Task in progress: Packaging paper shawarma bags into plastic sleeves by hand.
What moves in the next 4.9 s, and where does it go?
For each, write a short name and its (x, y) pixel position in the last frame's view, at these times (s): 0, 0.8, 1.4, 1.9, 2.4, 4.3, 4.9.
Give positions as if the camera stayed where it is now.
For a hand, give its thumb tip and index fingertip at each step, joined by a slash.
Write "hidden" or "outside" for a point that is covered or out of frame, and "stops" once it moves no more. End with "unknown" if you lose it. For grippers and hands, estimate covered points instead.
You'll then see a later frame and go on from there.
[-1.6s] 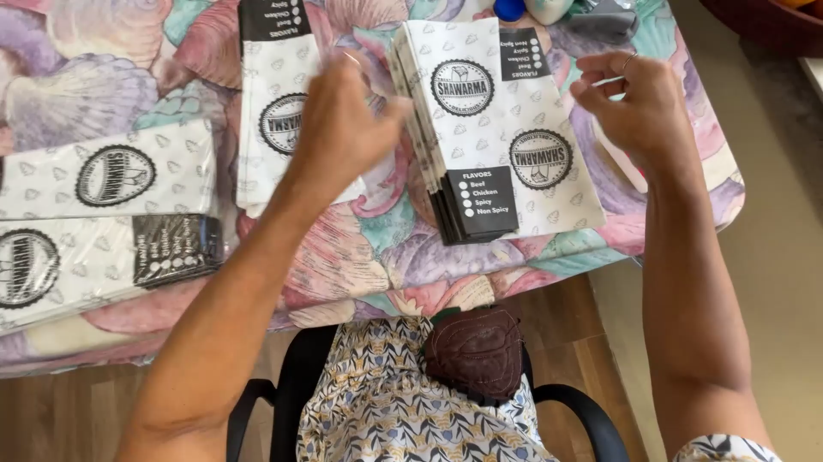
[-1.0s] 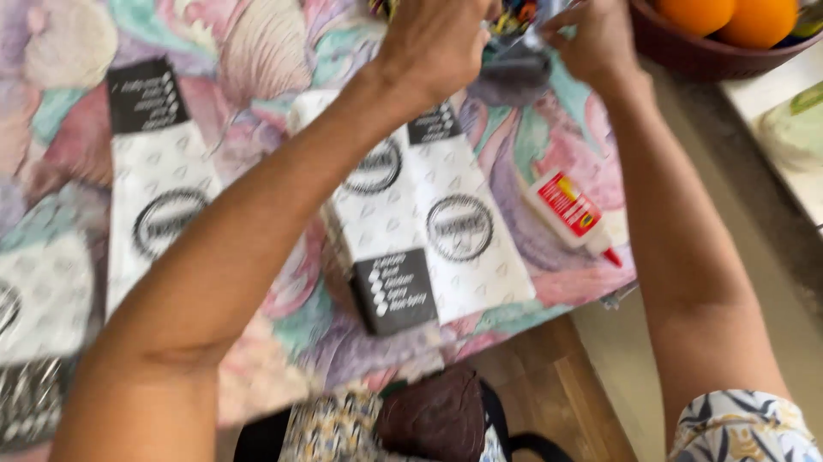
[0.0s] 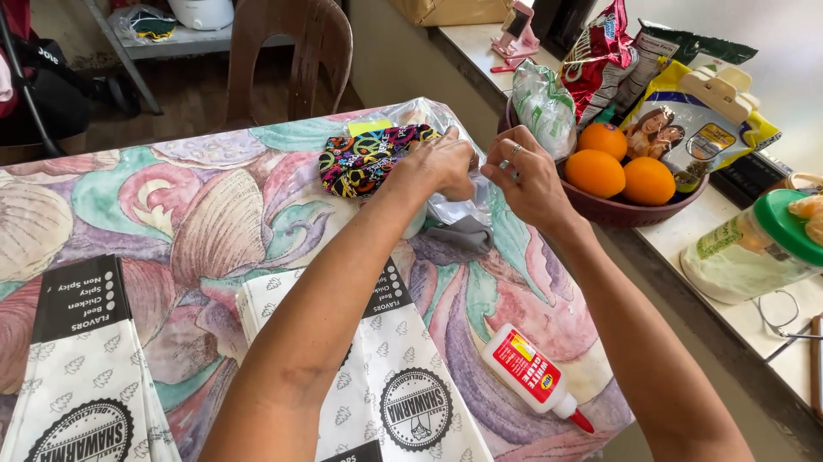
clear plastic sleeve: (484, 190) (490, 188) (531, 199) (684, 244) (542, 266) (525, 262) outside
left hand: (458, 182)/(471, 177) (445, 189)/(460, 167) (477, 225)/(493, 134) (466, 186)/(466, 158) (461, 169)/(465, 170) (237, 391)/(241, 319) outside
right hand: (481, 167)/(486, 166) (527, 158)/(524, 163) (594, 163)/(599, 175) (737, 201)/(732, 198) (510, 221)/(527, 221) (589, 70)/(604, 74) outside

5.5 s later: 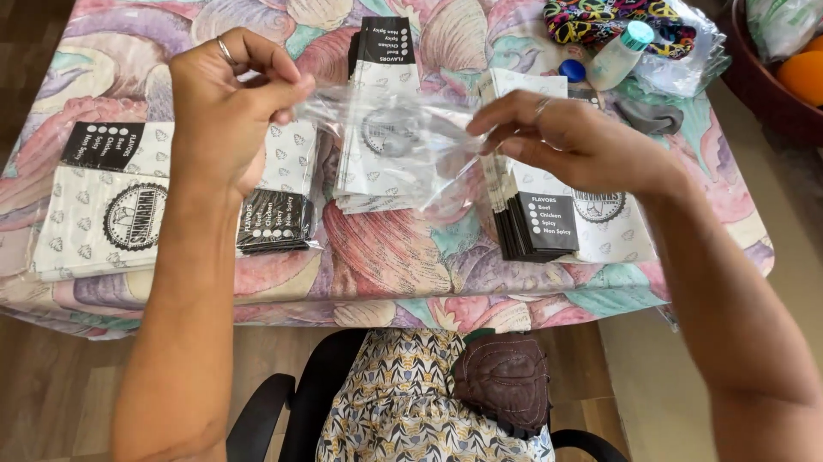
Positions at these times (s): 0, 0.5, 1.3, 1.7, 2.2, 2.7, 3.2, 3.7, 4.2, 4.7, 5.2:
stack of paper shawarma bags: (527, 180) (527, 180) (530, 177) (533, 170) (533, 132) (558, 132) (589, 157) (581, 139) (619, 144) (614, 175) (659, 209)
clear plastic sleeve: (392, 148) (407, 163) (382, 137) (382, 137) (382, 137) (382, 137) (382, 137) (382, 137) (382, 137) (382, 137) (391, 137)
left hand: (316, 91)/(295, 81) (376, 118)/(365, 96) (488, 223)/(460, 178) (485, 224)/(474, 192) (552, 267)/(411, 103) (529, 201)/(515, 149) (541, 216)/(514, 115) (563, 201)/(525, 110) (563, 220)/(541, 160) (559, 223)/(550, 189) (446, 162)/(448, 155)
right hand: (503, 146)/(480, 136) (538, 157)/(481, 182) (518, 160)/(492, 169) (517, 159)/(503, 168) (573, 85)/(569, 82) (529, 196)/(550, 151) (563, 230)/(569, 162) (549, 199)/(545, 161) (578, 180)/(612, 150) (613, 203)/(661, 243) (681, 213)/(699, 207)

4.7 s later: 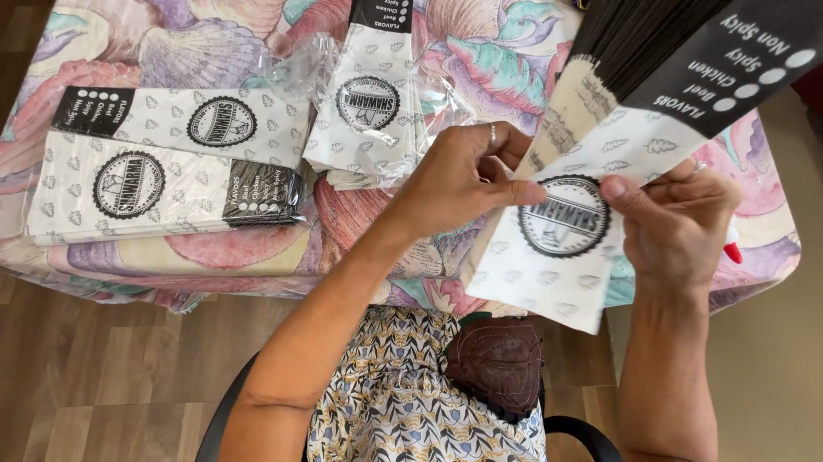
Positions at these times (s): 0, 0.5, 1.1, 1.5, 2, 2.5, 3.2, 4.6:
stack of paper shawarma bags: (611, 154) (666, 194) (713, 211) (724, 228) (714, 239) (655, 254) (581, 202) (560, 154)
clear plastic sleeve: (373, 105) (380, 108) (554, 117) (486, 94) (495, 91) (585, 108) (471, 137) (471, 137)
left hand: (540, 204)/(536, 167) (440, 136)/(442, 129) (450, 62)/(444, 65) (395, 49)/(416, 8) (547, 134)/(581, 126) (608, 124)/(555, 112) (567, 177)/(531, 196) (507, 166)/(500, 115)
right hand: (605, 184)/(653, 231) (684, 199)/(705, 193) (742, 206)/(737, 178) (746, 234)/(762, 282) (724, 256)/(727, 256) (673, 275)/(687, 229) (576, 232)/(593, 201) (512, 179)/(517, 155)

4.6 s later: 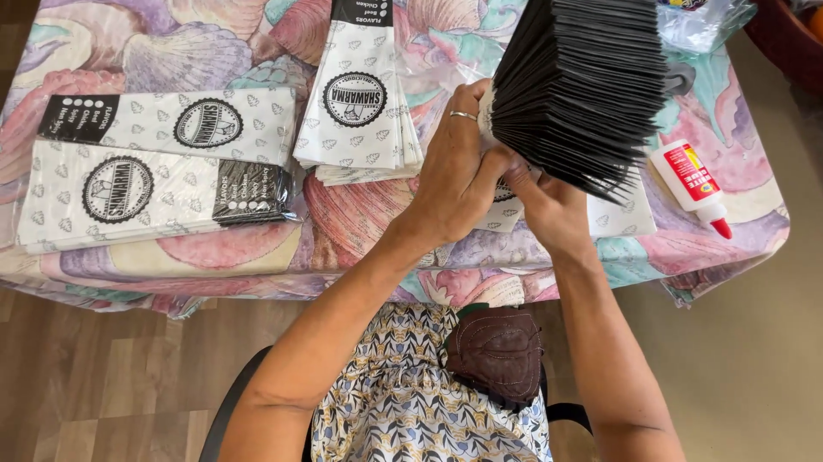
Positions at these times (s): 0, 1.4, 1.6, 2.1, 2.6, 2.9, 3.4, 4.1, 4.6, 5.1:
stack of paper shawarma bags: (553, 128) (555, 236) (545, 232) (550, 245) (532, 238) (520, 239) (491, 242) (609, 282) (674, 159) (531, 112)
clear plastic sleeve: (444, 90) (573, 109) (533, 124) (596, 170) (558, 147) (541, 142) (514, 151) (496, 134) stops
left hand: (502, 142)/(492, 93) (500, 162)/(593, 116) (540, 222)/(577, 208) (477, 218)/(467, 176) (495, 211)/(521, 205) (480, 194)/(478, 166) (470, 156)/(451, 139) (484, 166)/(420, 101) (550, 203)/(517, 60) (502, 160)/(485, 95)
right hand: (507, 157)/(511, 133) (553, 245)/(550, 224) (558, 243)/(554, 234) (555, 251)/(582, 257) (538, 233)/(529, 212) (516, 237)/(515, 212) (482, 259)/(488, 236) (607, 302)/(615, 277) (657, 173)/(723, 142) (495, 145)/(518, 89)

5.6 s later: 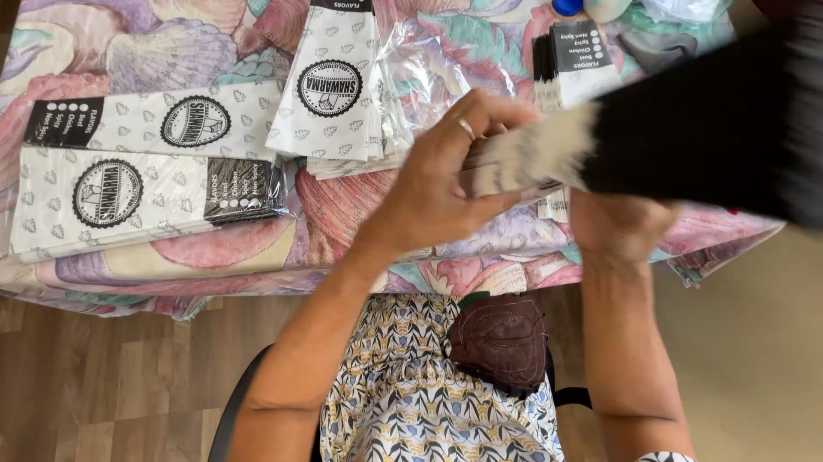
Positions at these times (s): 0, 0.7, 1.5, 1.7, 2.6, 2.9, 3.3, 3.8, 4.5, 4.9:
stack of paper shawarma bags: (617, 148) (647, 276) (545, 234) (523, 228) (520, 235) (528, 229) (539, 216) (539, 217) (490, 213) (505, 215)
clear plastic sleeve: (431, 83) (431, 83) (480, 151) (552, 107) (545, 112) (578, 120) (551, 122) (543, 128) (518, 173) (531, 162)
left hand: (530, 185)/(507, 149) (567, 295)/(608, 268) (464, 88)/(533, 60) (480, 126)/(550, 91) (519, 178)/(542, 172) (514, 187)/(539, 193) (441, 150)/(441, 140) (433, 152)/(441, 150) (590, 240)/(573, 251) (550, 210)/(556, 163)
right hand: (617, 174)/(644, 114) (646, 280)/(636, 250) (545, 244)/(569, 208) (515, 235)/(527, 236) (542, 238)/(547, 217) (528, 226)/(557, 224) (543, 210)/(545, 188) (554, 210)/(557, 196) (527, 244)/(539, 229) (522, 223)/(532, 194)

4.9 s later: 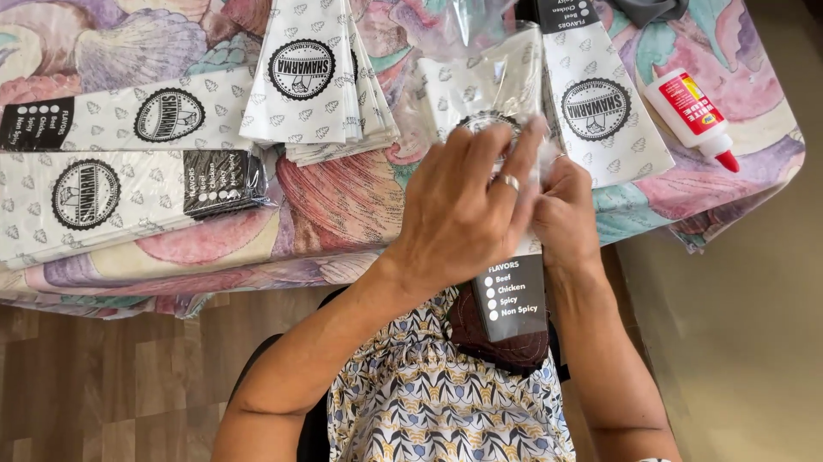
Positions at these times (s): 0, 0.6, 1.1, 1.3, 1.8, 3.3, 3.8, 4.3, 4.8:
stack of paper shawarma bags: (492, 186) (485, 178) (484, 149) (490, 130) (426, 126) (373, 174) (369, 176) (365, 185) (378, 183)
clear plastic sleeve: (482, 109) (483, 102) (488, 96) (490, 84) (432, 125) (379, 169) (375, 172) (371, 180) (377, 179)
left hand: (534, 175)/(534, 123) (531, 153)/(536, 109) (485, 132)/(447, 114) (509, 179)/(495, 164) (398, 180)/(276, 66) (417, 176)/(425, 160) (440, 199)/(431, 149) (475, 179)/(458, 133) (266, 172)/(268, 167)
right hand: (511, 194)/(520, 162) (500, 161)/(501, 159) (485, 154)/(511, 120) (493, 118)/(517, 76) (468, 171)/(492, 98) (533, 196)/(533, 110) (473, 211)/(524, 100) (455, 193)/(477, 149) (483, 176)/(497, 155)

